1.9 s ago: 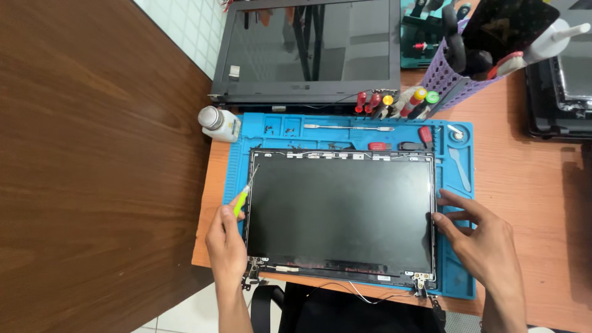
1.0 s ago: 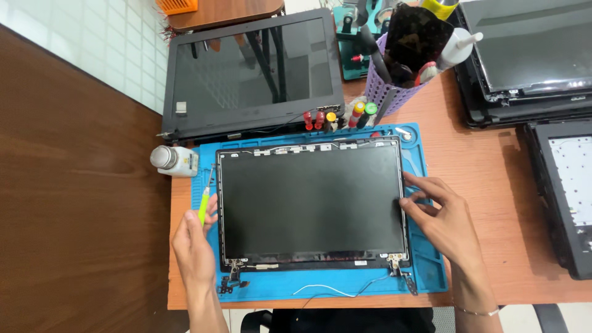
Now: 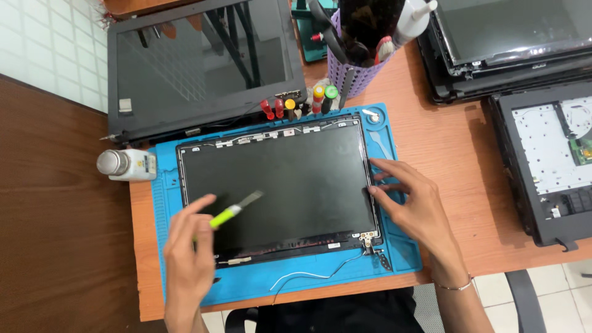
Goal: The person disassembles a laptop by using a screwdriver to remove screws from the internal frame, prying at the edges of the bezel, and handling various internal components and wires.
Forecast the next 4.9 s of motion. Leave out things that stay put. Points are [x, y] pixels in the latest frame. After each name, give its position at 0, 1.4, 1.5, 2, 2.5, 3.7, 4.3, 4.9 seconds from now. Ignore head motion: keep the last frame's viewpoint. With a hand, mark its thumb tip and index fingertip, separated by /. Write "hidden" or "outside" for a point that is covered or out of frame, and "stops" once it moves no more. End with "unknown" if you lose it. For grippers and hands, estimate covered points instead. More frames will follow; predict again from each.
lime green screwdriver: [229, 214] [351, 236] [354, 236] hidden hidden hidden hidden hidden
left hand: [204, 217]/[213, 222] [349, 242]/[334, 245] [351, 242]/[338, 246] [357, 248]/[352, 243] [366, 247]/[343, 252] [344, 254]/[348, 245] [360, 237]/[338, 239] [341, 237]/[343, 233]
right hand: [372, 191]/[371, 159] [387, 250]/[368, 242] [388, 252]/[369, 242] [389, 252]/[373, 245] [390, 254]/[373, 244] [395, 252]/[373, 242] stops

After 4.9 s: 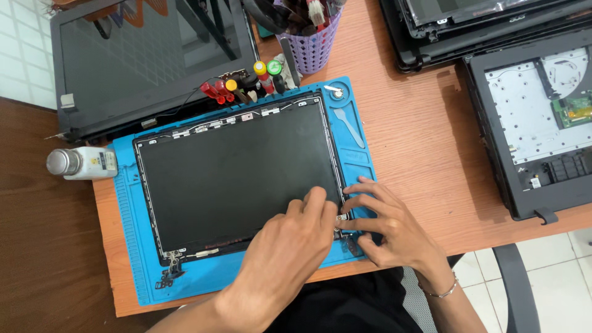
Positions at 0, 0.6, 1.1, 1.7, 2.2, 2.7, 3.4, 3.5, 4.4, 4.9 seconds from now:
left hand: [304, 228]/[304, 224] [323, 242]/[322, 229] [324, 236]/[319, 233] [322, 235]/[318, 231] [318, 229]/[314, 225] [320, 230]/[315, 227] [319, 232]/[320, 223] [325, 234]/[324, 225] [314, 234]/[317, 223] [316, 231]/[313, 231]
right hand: [366, 239]/[341, 227] [364, 234]/[348, 228] [368, 234]/[348, 227] [369, 232]/[347, 227] [369, 234]/[344, 230] [369, 237]/[345, 230] [367, 237]/[345, 231] [370, 238]/[346, 229] [357, 253]/[346, 234] [353, 253]/[345, 233]

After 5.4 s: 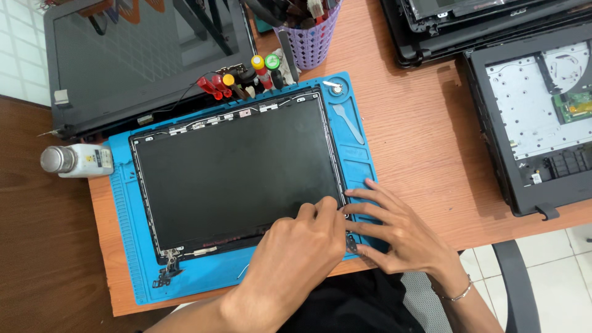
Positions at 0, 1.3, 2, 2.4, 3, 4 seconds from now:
left hand: [323, 227]/[314, 229] [314, 233]/[313, 228] [325, 232]/[323, 223] [314, 232]/[317, 221] [345, 243]/[331, 227] [329, 224]/[305, 221]

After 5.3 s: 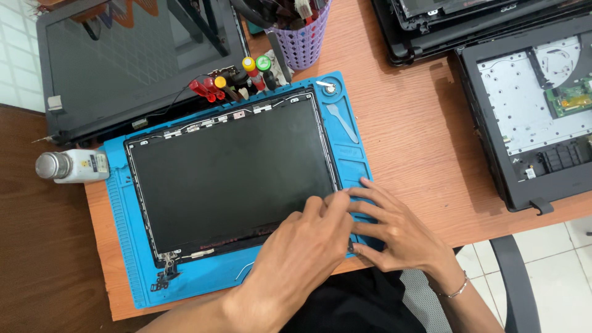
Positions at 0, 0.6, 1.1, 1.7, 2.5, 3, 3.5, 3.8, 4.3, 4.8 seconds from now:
lime green screwdriver: hidden hidden hidden hidden [293, 219] [307, 225] hidden hidden hidden hidden
left hand: [325, 229]/[320, 220] [312, 223]/[298, 229] [307, 226]/[299, 227] [307, 228]/[297, 225] [270, 233]/[275, 223] [292, 236]/[288, 233] [294, 239]/[297, 232] [303, 239]/[302, 233] [304, 239]/[301, 234] [318, 245]/[317, 232]
right hand: [353, 249]/[343, 229] [352, 250]/[336, 228] [353, 249]/[339, 229] [353, 251]/[339, 229] [357, 243]/[332, 221] [357, 242]/[337, 223] [355, 242]/[337, 224] [355, 243]/[336, 225] [356, 243]/[337, 225] [356, 243]/[343, 226]

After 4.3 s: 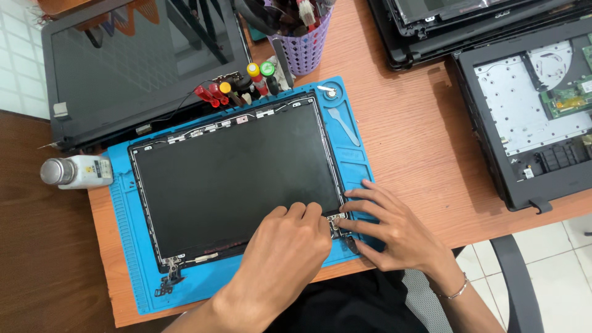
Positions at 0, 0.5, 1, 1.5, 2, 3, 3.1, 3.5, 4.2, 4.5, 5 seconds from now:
laptop display assembly without bezel: [239, 180] [239, 180] [239, 180] [239, 180] [239, 180] [239, 180] [239, 180] [243, 187] [250, 201] [253, 207] [253, 208]
lime green screwdriver: hidden hidden hidden hidden [261, 223] [153, 208] [149, 207] [147, 212] [152, 223] [155, 227] [148, 218]
left hand: [306, 239]/[304, 234] [321, 244]/[320, 231] [325, 236]/[320, 234] [300, 231]/[302, 228] [255, 229]/[247, 230] [140, 218]/[143, 222] [134, 218]/[142, 224] [130, 221]/[148, 219] [137, 236]/[158, 235] [139, 239]/[160, 239] [133, 229]/[149, 234]
right hand: [357, 243]/[338, 225] [357, 242]/[345, 226] [356, 243]/[349, 230] [358, 234]/[343, 226] [335, 225]/[326, 215] [229, 181]/[215, 153] [224, 175]/[205, 138] [224, 168]/[205, 126] [227, 179]/[208, 137] [228, 185]/[211, 148] [225, 187]/[208, 153]

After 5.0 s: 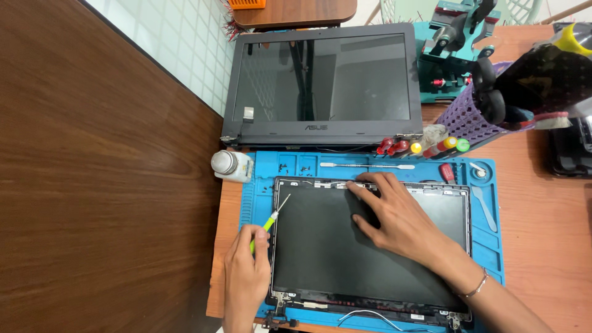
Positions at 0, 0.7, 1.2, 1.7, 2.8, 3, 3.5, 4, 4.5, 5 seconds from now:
lime green screwdriver: [270, 222] [257, 194] [259, 189] [260, 194] [292, 222] [299, 225] [306, 231] [305, 235] [294, 231] [276, 225]
left hand: [260, 229]/[263, 236] [254, 198]/[250, 194] [257, 191]/[255, 188] [256, 194]/[255, 191] [282, 223]/[281, 219] [291, 226]/[288, 224] [298, 233]/[294, 232] [304, 240]/[299, 234] [288, 234]/[285, 235] [264, 228]/[267, 221]
right hand: [356, 220]/[350, 184] [328, 202]/[324, 177] [310, 193]/[305, 170] [300, 183]/[295, 162] [328, 204]/[326, 195] [335, 212]/[332, 202] [343, 217]/[337, 204] [343, 218]/[338, 207] [376, 226]/[374, 198] [452, 231]/[473, 203]

